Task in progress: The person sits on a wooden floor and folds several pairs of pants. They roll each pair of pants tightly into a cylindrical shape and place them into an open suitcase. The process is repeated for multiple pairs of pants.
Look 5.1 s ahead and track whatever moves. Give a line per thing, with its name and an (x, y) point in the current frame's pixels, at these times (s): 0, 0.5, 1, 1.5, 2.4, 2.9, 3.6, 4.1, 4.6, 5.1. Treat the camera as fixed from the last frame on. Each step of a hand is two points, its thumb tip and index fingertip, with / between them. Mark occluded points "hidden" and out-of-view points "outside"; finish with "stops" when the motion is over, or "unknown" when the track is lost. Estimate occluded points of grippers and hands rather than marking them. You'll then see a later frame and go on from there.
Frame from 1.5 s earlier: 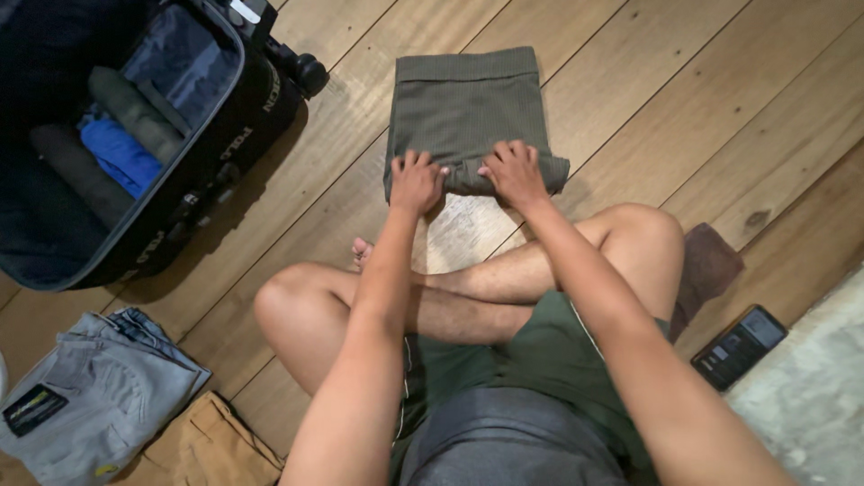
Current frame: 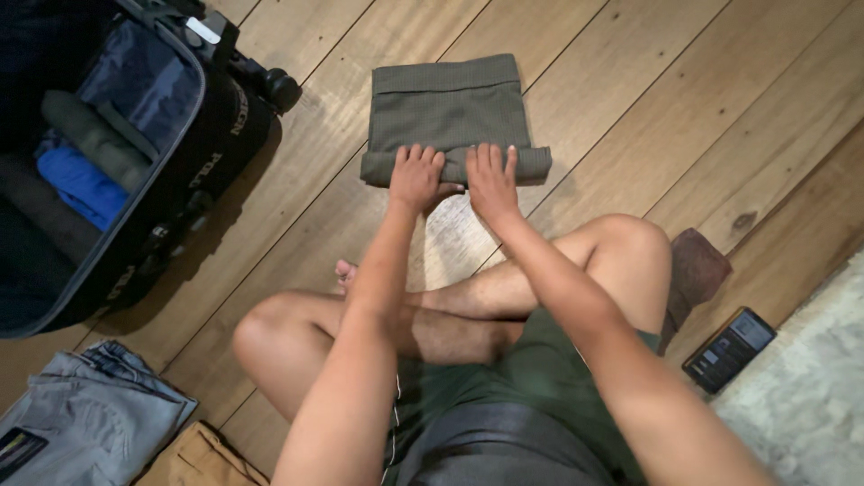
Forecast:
olive green pants: (451, 128) (450, 131) (446, 130) (449, 144) (452, 165) (458, 159) (447, 136) (455, 143) (438, 169) (396, 212)
left hand: (463, 190)/(438, 162) (445, 189)/(443, 149) (451, 185)/(444, 154) (452, 196)/(436, 167) (460, 194)/(436, 172) (441, 153)/(430, 160) (446, 147)/(425, 133) (448, 135)/(423, 130) (436, 167)/(417, 157) (397, 183)/(382, 183)
right hand: (474, 173)/(473, 150) (471, 177)/(474, 148) (472, 174)/(466, 142) (467, 190)/(461, 158) (462, 194)/(468, 165) (477, 184)/(472, 150) (470, 153)/(468, 115) (473, 156)/(466, 121) (458, 189)/(447, 140) (416, 230)/(402, 177)

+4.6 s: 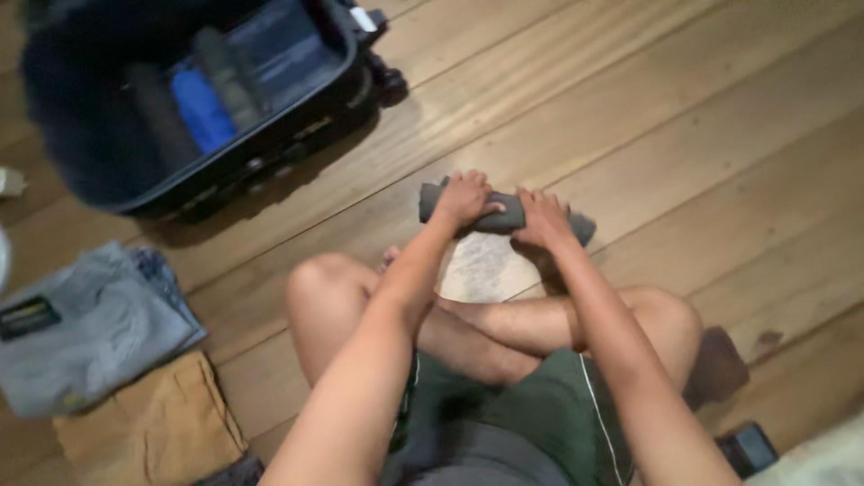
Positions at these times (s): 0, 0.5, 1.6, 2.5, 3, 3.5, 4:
olive green pants: (505, 213) (459, 236) (277, 57) (311, 101) (296, 93) (260, 91) (260, 91)
left hand: (501, 212)/(485, 198) (466, 213)/(450, 209) (261, 161)/(261, 175) (260, 166)/(259, 178) (259, 162)/(260, 177) (260, 179)/(242, 167) (307, 309)/(272, 295)
right hand: (514, 237)/(519, 192) (471, 259)/(474, 209) (283, 63)/(273, 13) (329, 129)/(321, 103) (314, 134)/(317, 121) (278, 177)/(272, 146) (277, 311)/(251, 285)

